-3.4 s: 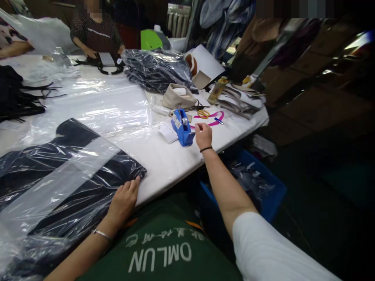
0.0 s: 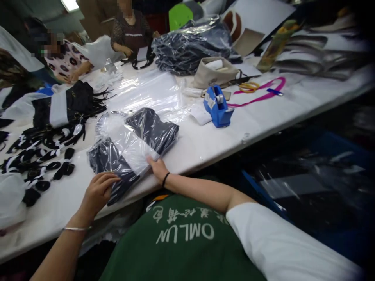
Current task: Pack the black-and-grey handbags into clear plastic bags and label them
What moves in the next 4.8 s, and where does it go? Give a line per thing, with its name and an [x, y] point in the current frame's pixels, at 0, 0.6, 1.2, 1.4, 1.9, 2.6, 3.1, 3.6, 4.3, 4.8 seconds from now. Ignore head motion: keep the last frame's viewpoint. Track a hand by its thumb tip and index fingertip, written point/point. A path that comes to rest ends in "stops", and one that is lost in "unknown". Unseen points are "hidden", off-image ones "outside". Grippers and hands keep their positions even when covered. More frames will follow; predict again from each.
black-and-grey handbag in clear plastic: [134, 150] [116, 153] [113, 155] [110, 155] [113, 150] [116, 145] [119, 142] [119, 143] [117, 156] [116, 156]
left hand: [116, 183]/[126, 179] [122, 181]/[126, 169] [141, 167]/[144, 155] [139, 169]/[143, 157] [127, 162]/[127, 151] [122, 151]/[123, 148] [111, 143]/[111, 139] [125, 150]/[124, 146] [144, 166]/[142, 153] [142, 174]/[150, 161]
right hand: [146, 156]/[147, 157] [163, 148]/[163, 143] [146, 155]/[151, 158] [144, 157]/[149, 158] [136, 149]/[135, 152] [133, 148]/[132, 149] [126, 139]/[126, 141] [129, 146]/[131, 145] [142, 161]/[148, 164] [146, 154]/[148, 163]

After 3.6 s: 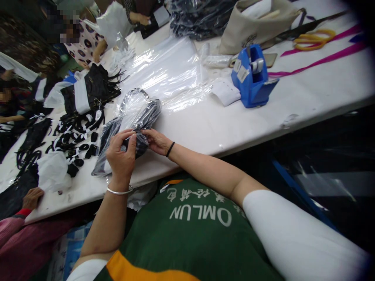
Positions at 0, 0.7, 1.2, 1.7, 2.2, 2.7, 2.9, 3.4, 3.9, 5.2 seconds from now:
black-and-grey handbag in clear plastic: [129, 129] [129, 142] [127, 143] [127, 145] [130, 143] [126, 149] [131, 147] [130, 150] [129, 147] [124, 144]
left hand: [134, 136]/[134, 133] [155, 152]/[152, 139] [154, 161]/[160, 148] [160, 166]/[158, 153] [165, 163]/[169, 153] [170, 167]/[176, 158] [170, 167]/[176, 158] [172, 167]/[176, 158] [172, 166]/[177, 158] [156, 138]/[157, 126]
right hand: [140, 132]/[142, 131] [155, 147]/[160, 150] [158, 140]/[160, 149] [158, 144]/[161, 148] [166, 146]/[171, 147] [204, 119]/[205, 123] [284, 63]/[279, 70] [277, 87]/[276, 91] [177, 149]/[184, 150] [164, 131]/[169, 137]

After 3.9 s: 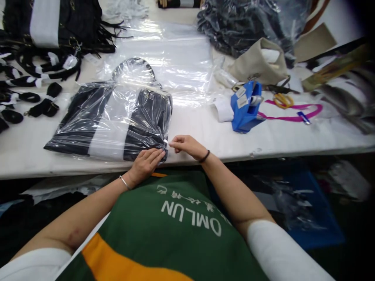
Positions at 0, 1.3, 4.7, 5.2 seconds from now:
black-and-grey handbag in clear plastic: [114, 123] [120, 118] hidden hidden
black-and-grey handbag with gold buckles: [47, 22] [47, 22] [59, 4] [85, 46]
left hand: [158, 160]/[166, 153] [164, 127]/[171, 114] outside unknown
right hand: [171, 144]/[175, 147] [173, 122]/[171, 130] unknown

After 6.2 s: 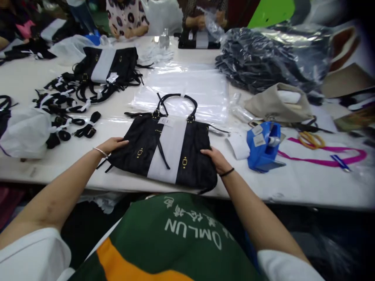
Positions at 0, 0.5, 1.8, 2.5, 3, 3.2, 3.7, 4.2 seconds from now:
black-and-grey handbag with gold buckles: [166, 152] [168, 154] [168, 156] [170, 156] [177, 151] [183, 152] [182, 151] [177, 152]
left hand: [131, 142]/[130, 144] [147, 187]/[152, 172] [144, 185]/[151, 169] [144, 187]/[148, 169] [214, 176]/[222, 176] [215, 177]/[214, 179] [220, 182]/[214, 181] [215, 181]/[216, 172]
right hand: [201, 152]/[200, 147] [204, 157]/[208, 158] [195, 178]/[191, 163] [229, 170]/[221, 162] [218, 187]/[220, 185] [221, 190]/[220, 187] [211, 192]/[208, 186] [221, 185]/[215, 178]

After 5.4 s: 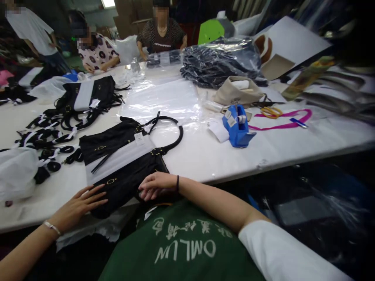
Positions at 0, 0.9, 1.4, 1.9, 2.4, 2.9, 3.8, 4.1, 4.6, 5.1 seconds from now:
black-and-grey handbag with gold buckles: [123, 160] [123, 155] [130, 155] [151, 166] [152, 164] [153, 164] [150, 161] stops
left hand: [91, 204]/[111, 199] [110, 181]/[119, 174] [98, 157]/[87, 158] [117, 155]/[113, 156] [110, 144]/[109, 146] [111, 138]/[112, 142] [117, 189]/[112, 184] [107, 190]/[106, 184] [107, 186]/[109, 190] [123, 165]/[120, 154]
right hand: [140, 181]/[141, 184] [182, 190]/[177, 185] [168, 139]/[171, 133] [187, 147]/[192, 143] [175, 128]/[180, 129] [178, 124]/[182, 127] [168, 136]/[171, 126] stops

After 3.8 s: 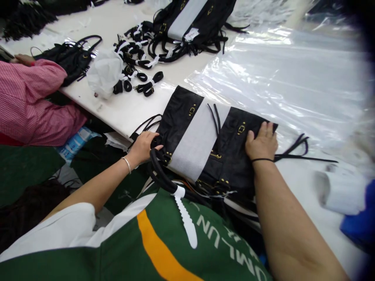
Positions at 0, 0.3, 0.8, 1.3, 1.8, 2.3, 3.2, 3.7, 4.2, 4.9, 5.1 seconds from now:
black-and-grey handbag with gold buckles: [202, 143] [203, 142] [200, 141] [203, 143] [203, 144] [195, 144] [197, 154] [198, 152] [200, 149] [203, 147] [204, 145]
empty clear plastic bag: [275, 82] [275, 82] [275, 82] [275, 82] [275, 82] [275, 82] [275, 82] [275, 82] [282, 76] [292, 79] [293, 71]
left hand: [161, 145]/[159, 137] [154, 139]/[156, 133] [156, 136]/[154, 140] [179, 128]/[183, 115] [186, 106]/[189, 95] [186, 91]/[183, 92] [193, 96]/[188, 101] [248, 89]/[254, 89] [257, 95]/[249, 94] [288, 71]/[279, 76] [292, 71]/[285, 76]
right hand: [248, 132]/[265, 123] [249, 132]/[265, 122] [251, 132]/[265, 122] [250, 133]/[265, 123] [252, 132]/[264, 122] [252, 130]/[263, 121] [264, 132]/[271, 126] [265, 131]/[273, 126] [267, 131]/[273, 125] [270, 127]/[275, 120] [273, 112]/[278, 105]

